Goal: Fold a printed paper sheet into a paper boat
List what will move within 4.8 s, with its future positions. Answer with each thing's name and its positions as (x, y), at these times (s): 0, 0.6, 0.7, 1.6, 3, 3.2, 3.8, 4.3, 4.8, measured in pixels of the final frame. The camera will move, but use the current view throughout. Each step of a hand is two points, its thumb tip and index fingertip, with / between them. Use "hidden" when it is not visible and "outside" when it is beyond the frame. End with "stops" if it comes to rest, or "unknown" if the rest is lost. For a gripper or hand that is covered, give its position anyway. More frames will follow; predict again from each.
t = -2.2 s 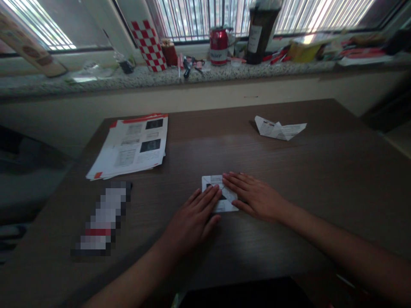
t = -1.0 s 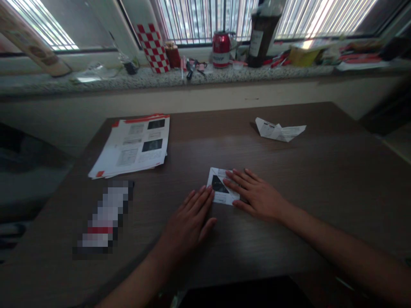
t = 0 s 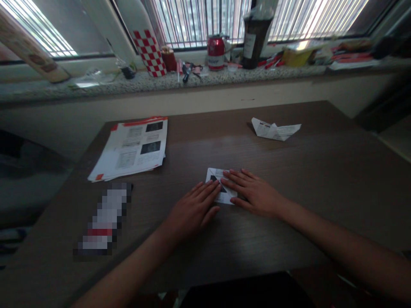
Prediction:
folded printed paper sheet: (222, 186) (223, 186) (223, 186) (224, 186) (223, 186) (224, 186) (226, 175) stops
left hand: (219, 209)/(223, 187) (222, 202)/(223, 183) (222, 202)/(224, 183) (220, 194)/(220, 176) (209, 189)/(217, 173) (208, 192)/(215, 174) (210, 191)/(214, 177) (209, 186)/(214, 177) (207, 184)/(212, 181)
right hand: (231, 203)/(220, 181) (231, 200)/(223, 175) (231, 198)/(226, 172) (235, 188)/(234, 164) (233, 195)/(227, 172) (234, 195)/(227, 171) (233, 197)/(223, 185) (234, 193)/(224, 185) (236, 192)/(226, 186)

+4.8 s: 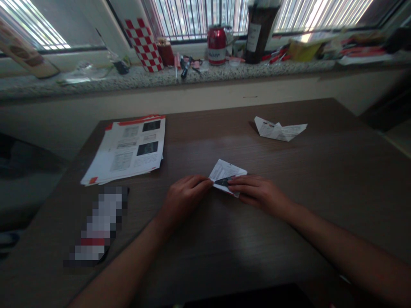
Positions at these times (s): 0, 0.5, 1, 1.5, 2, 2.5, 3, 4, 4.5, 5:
folded printed paper sheet: (227, 179) (229, 179) (227, 181) (225, 182) (225, 182) (226, 183) (227, 182) (227, 182) (225, 188) (222, 190)
left hand: (208, 188)/(212, 185) (213, 193)/(217, 187) (208, 191)/(212, 191) (213, 199)/(218, 191) (215, 206)/(221, 196) (214, 206)/(221, 197) (213, 205)/(221, 196) (213, 206)/(221, 196) (217, 208)/(220, 192) (215, 211)/(213, 193)
right hand: (239, 197)/(228, 191) (239, 196)/(229, 192) (240, 195)/(228, 188) (239, 200)/(224, 194) (231, 201)/(226, 196) (232, 205)/(227, 195) (242, 214)/(228, 202) (247, 222)/(232, 212) (244, 196)/(231, 184) (242, 199)/(232, 189)

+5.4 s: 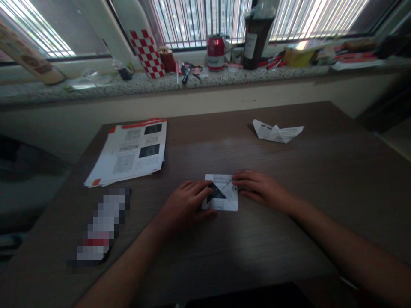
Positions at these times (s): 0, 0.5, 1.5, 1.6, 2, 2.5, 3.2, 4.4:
folded printed paper sheet: (221, 192) (222, 191) (223, 181) (222, 181) (224, 187) (224, 189) (225, 193) (222, 195)
left hand: (212, 211)/(213, 195) (212, 205)/(213, 198) (208, 188)/(209, 183) (206, 185)/(208, 182) (207, 187)/(208, 185) (206, 189)/(208, 187) (206, 192)/(211, 188) (212, 202)/(214, 190)
right hand: (242, 193)/(231, 186) (241, 191)/(231, 182) (245, 179)/(243, 178) (244, 178)/(242, 177) (242, 181)/(240, 181) (241, 182)/(239, 181) (241, 188)/(238, 184) (239, 204)/(230, 196)

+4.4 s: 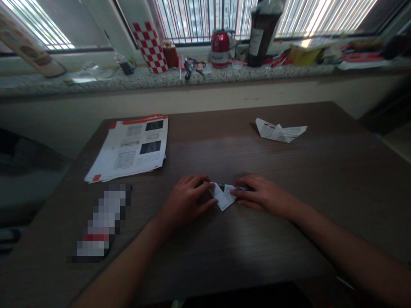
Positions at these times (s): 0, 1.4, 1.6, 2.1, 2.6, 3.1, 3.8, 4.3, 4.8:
folded printed paper sheet: (223, 193) (229, 199) (230, 200) (224, 195) (225, 196) (227, 194) stops
left hand: (213, 200)/(215, 188) (225, 213)/(232, 189) (226, 208)/(233, 190) (225, 198)/(221, 186) (225, 199)/(222, 188) (222, 189)/(221, 183) (218, 185)/(218, 179) (222, 188)/(223, 183) (219, 188)/(220, 182)
right hand: (240, 203)/(231, 194) (241, 188)/(234, 176) (237, 192)/(232, 178) (235, 194)/(239, 182) (237, 191)/(238, 185) (239, 192)/(239, 185) (244, 181)/(238, 180) (242, 183)/(238, 183) (245, 182)/(239, 179)

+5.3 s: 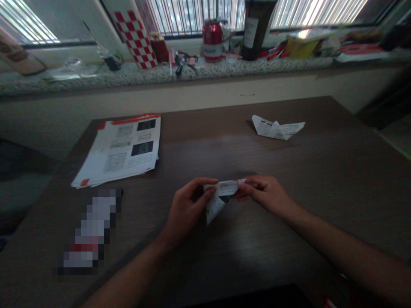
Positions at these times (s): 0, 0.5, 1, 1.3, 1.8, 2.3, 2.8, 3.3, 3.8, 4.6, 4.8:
folded printed paper sheet: (220, 195) (220, 195) (220, 196) (220, 195) (221, 196) (221, 196) (219, 198) (223, 209) (225, 201) (231, 211) (234, 199)
left hand: (216, 190)/(217, 184) (216, 189)/(217, 185) (216, 190)/(217, 185) (215, 189)/(217, 185) (216, 190)/(218, 185) (217, 191)/(220, 185) (216, 191)/(220, 186) (222, 197)/(226, 194) (221, 193)/(219, 185) (227, 198)/(227, 199) (226, 200)/(225, 190)
right hand: (238, 187)/(233, 188) (238, 186)/(235, 190) (241, 182)/(235, 190) (239, 182)/(233, 188) (235, 189)/(237, 198) (234, 190)/(235, 194) (240, 183)/(235, 198) (231, 199)/(229, 204) (233, 192)/(233, 202) (230, 198)/(233, 205) (235, 186)/(239, 193)

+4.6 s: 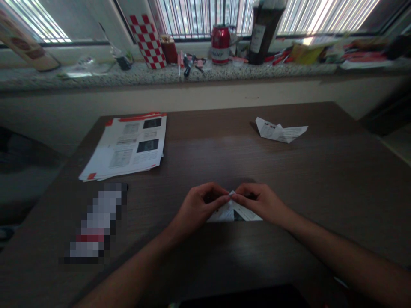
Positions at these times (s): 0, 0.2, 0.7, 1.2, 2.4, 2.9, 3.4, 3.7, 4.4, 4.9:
folded printed paper sheet: (232, 210) (236, 199) (237, 195) (238, 193) (238, 192) (235, 190) stops
left hand: (230, 197)/(229, 198) (229, 198)/(228, 189) (224, 192)/(225, 190) (224, 191)/(221, 183) (221, 188)/(221, 184) (219, 186)/(220, 185) (219, 186)/(221, 188) (216, 202)/(229, 193) (225, 218)/(231, 196) (228, 219)/(237, 200)
right hand: (232, 197)/(235, 204) (238, 185)/(241, 193) (238, 184)/(241, 193) (241, 182)/(240, 190) (242, 181)/(241, 188) (236, 181)/(236, 178) stops

